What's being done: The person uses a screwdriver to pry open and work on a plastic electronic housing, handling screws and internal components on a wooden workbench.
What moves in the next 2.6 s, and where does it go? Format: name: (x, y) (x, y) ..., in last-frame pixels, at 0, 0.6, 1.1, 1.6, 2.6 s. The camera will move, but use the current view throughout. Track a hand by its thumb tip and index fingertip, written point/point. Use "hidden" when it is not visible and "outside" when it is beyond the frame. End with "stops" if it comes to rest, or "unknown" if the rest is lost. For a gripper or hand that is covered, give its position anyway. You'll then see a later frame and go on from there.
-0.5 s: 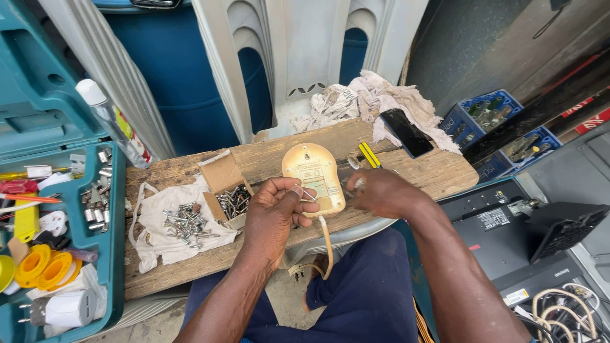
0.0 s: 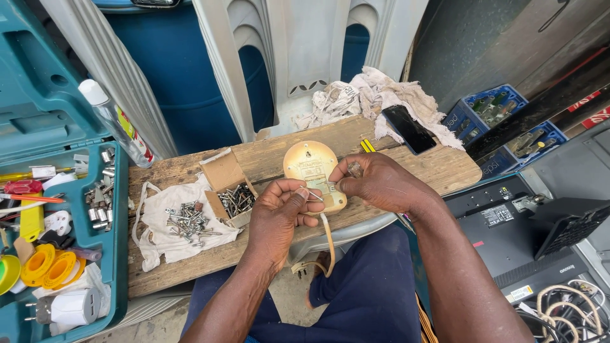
screwdriver with worn handle: (377, 193) (375, 204) (374, 207) (375, 208) (402, 202)
single long silver screw: hidden hidden hidden (313, 198) (346, 171)
right hand: (347, 187)/(337, 184) (327, 191)/(324, 184) (327, 194)/(319, 175) (327, 195)/(317, 175) (351, 176)/(345, 175)

